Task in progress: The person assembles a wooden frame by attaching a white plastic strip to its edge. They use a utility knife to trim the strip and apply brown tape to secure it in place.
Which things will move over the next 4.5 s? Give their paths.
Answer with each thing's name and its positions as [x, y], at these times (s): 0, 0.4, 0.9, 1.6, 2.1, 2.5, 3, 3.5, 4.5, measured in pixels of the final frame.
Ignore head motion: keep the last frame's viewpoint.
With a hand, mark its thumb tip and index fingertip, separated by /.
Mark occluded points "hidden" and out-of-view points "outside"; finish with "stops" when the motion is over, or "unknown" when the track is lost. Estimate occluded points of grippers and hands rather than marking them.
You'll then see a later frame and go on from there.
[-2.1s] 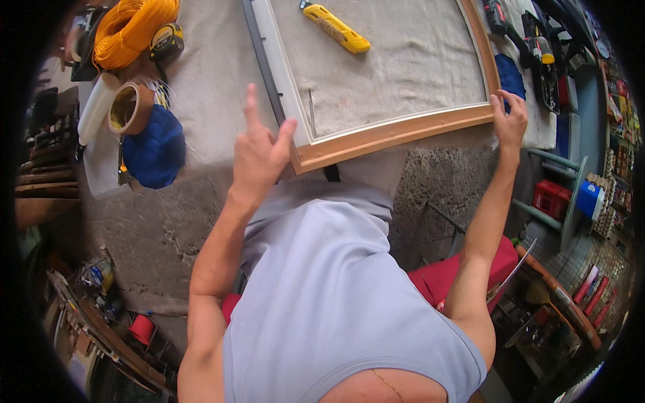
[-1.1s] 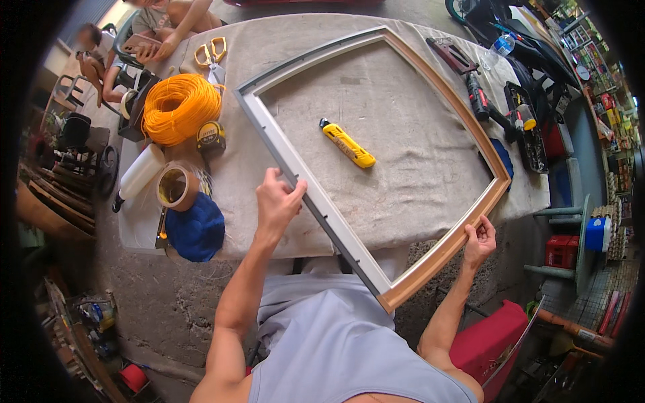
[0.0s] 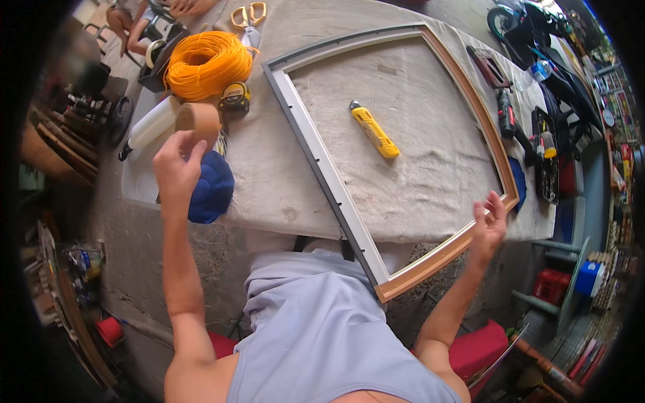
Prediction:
roll of brown tape: [199, 124] [347, 218] [345, 227] [296, 105] [286, 86] stops
left hand: [210, 147]/[201, 137] [330, 230]/[324, 194] [338, 216]/[338, 199] [282, 69]/[277, 66] [277, 64]/[273, 60] [278, 62]/[275, 60] [278, 62]/[275, 62] [277, 64]/[275, 60] [306, 41]/[301, 43]
right hand: [471, 205]/[487, 193] [348, 254]/[354, 240] [346, 268]/[352, 251] [297, 120]/[300, 114] [285, 83]/[286, 83] [286, 87]/[288, 88] [283, 88]/[284, 88] [282, 88]/[285, 89] [284, 110]/[292, 107]

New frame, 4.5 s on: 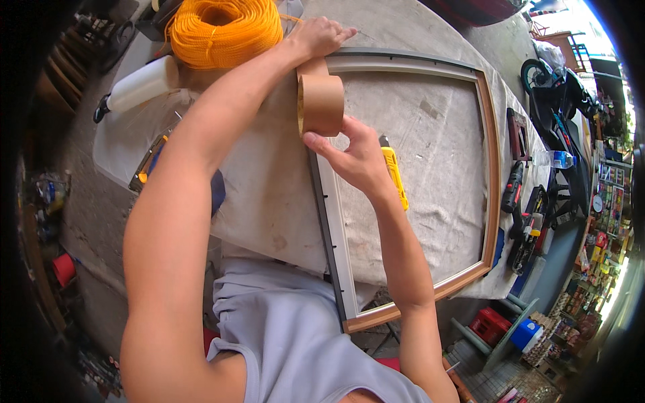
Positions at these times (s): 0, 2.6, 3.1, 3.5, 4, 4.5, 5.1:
rectangular wooden frame with white inner strip: [408, 179] [408, 179] [408, 179] [408, 179] [408, 179] [408, 179] [406, 206]
roll of brown tape: [321, 105] [360, 348] [357, 346] [356, 341] [355, 340] [356, 342] [359, 344]
right hand: [309, 131]/[317, 123] [352, 345]/[349, 341] [348, 341]/[346, 337] [345, 340]/[344, 336] [342, 337]/[340, 334] [344, 337]/[341, 336] [357, 330]/[366, 310]

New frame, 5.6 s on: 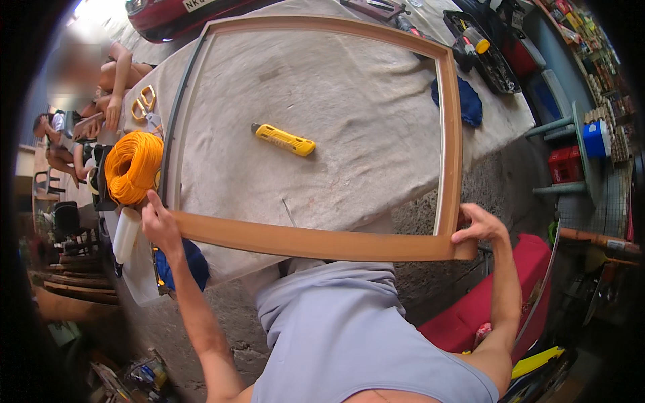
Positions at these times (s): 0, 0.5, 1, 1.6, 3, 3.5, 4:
rectangular wooden frame with white inner strip: [314, 136] [313, 145] [307, 149] [308, 143] [325, 158] stops
roll of brown tape: [465, 242] [473, 191] [471, 198] stops
yellow utility knife: [283, 139] [283, 139] [283, 139] [340, 131] [464, 221] [465, 222] [467, 235]
left hand: [152, 191]/[161, 210] [185, 238]/[196, 254] [199, 251]/[201, 255] [204, 245]/[195, 240] [447, 197]/[440, 192] stops
right hand: [452, 242]/[443, 217] [460, 193]/[446, 176] [429, 167]/[434, 145] [343, 139]/[329, 115] [457, 218]/[461, 209] [459, 220]/[462, 213] [461, 232]/[464, 223]

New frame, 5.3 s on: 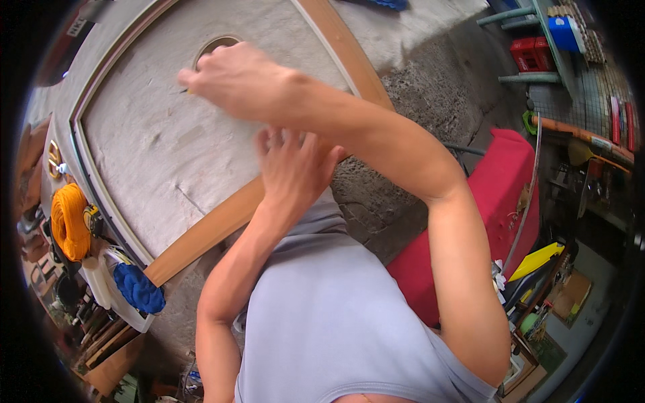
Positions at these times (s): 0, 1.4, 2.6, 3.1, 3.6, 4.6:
rectangular wooden frame with white inner strip: [217, 111] [217, 130] [226, 125] stops
roll of brown tape: [220, 55] [223, 76] stops
yellow utility knife: [195, 88] [429, 103] [422, 114] [443, 134] [421, 130] [422, 142]
left hand: [331, 150]/[315, 121] [160, 281]/[157, 279] [220, 265]/[214, 247] [378, 168]/[365, 151] [388, 152]/[383, 130] [356, 108]/[349, 107]
right hand: [211, 89]/[200, 76] [408, 95]/[414, 89] [402, 103]/[410, 102] [434, 110]/[433, 107] [407, 117]/[410, 108] [404, 126]/[413, 124]

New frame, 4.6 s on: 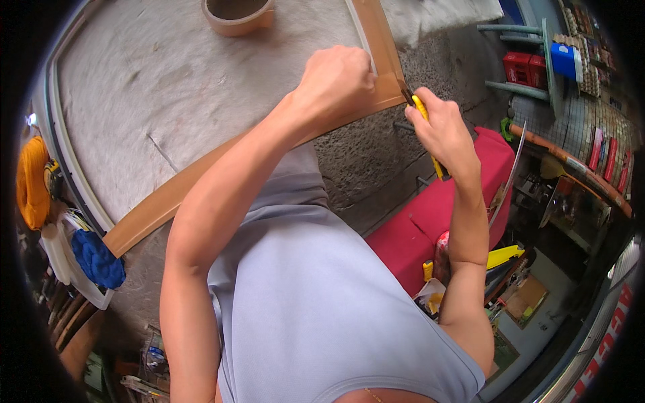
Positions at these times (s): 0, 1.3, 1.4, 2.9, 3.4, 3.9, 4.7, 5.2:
yellow utility knife: [425, 126] [124, 287] [123, 286] [144, 292] [159, 46] [171, 72] stops
left hand: [367, 77]/[357, 75] [119, 216]/[120, 204] [119, 217]/[120, 205] [113, 213]/[111, 205] [167, 211]/[162, 191] [195, 188]/[193, 183] [205, 190]/[199, 180] [199, 183]/[195, 176]
right hand: [412, 106]/[420, 107] [107, 268]/[121, 265] [107, 268]/[121, 266] [143, 281]/[138, 270] [167, 60]/[160, 35] [227, 181]/[220, 169] [235, 181]/[219, 169] [231, 189]/[229, 184]

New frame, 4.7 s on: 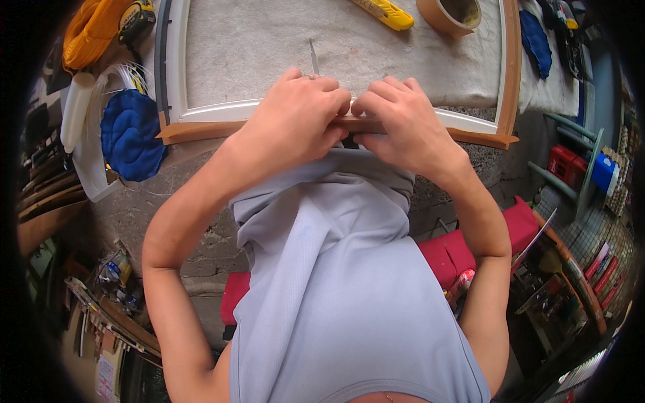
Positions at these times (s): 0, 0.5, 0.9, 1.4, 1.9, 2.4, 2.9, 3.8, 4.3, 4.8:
left hand: [330, 127]/[336, 114] [329, 117]/[332, 109] [328, 132]/[330, 126] [338, 128]/[340, 121] [424, 125]/[424, 121] [484, 138]/[486, 127] [484, 134]/[491, 118] [422, 139]/[430, 123] [417, 136]/[417, 123] [386, 135]/[392, 122]
right hand: [366, 136]/[363, 116] [362, 140]/[365, 135] [355, 139]/[359, 128] [486, 147]/[515, 135] [473, 143]/[502, 130] [471, 140]/[502, 129] [476, 147]/[518, 128] [458, 143]/[461, 133] [461, 140]/[464, 126] [415, 135]/[419, 126]

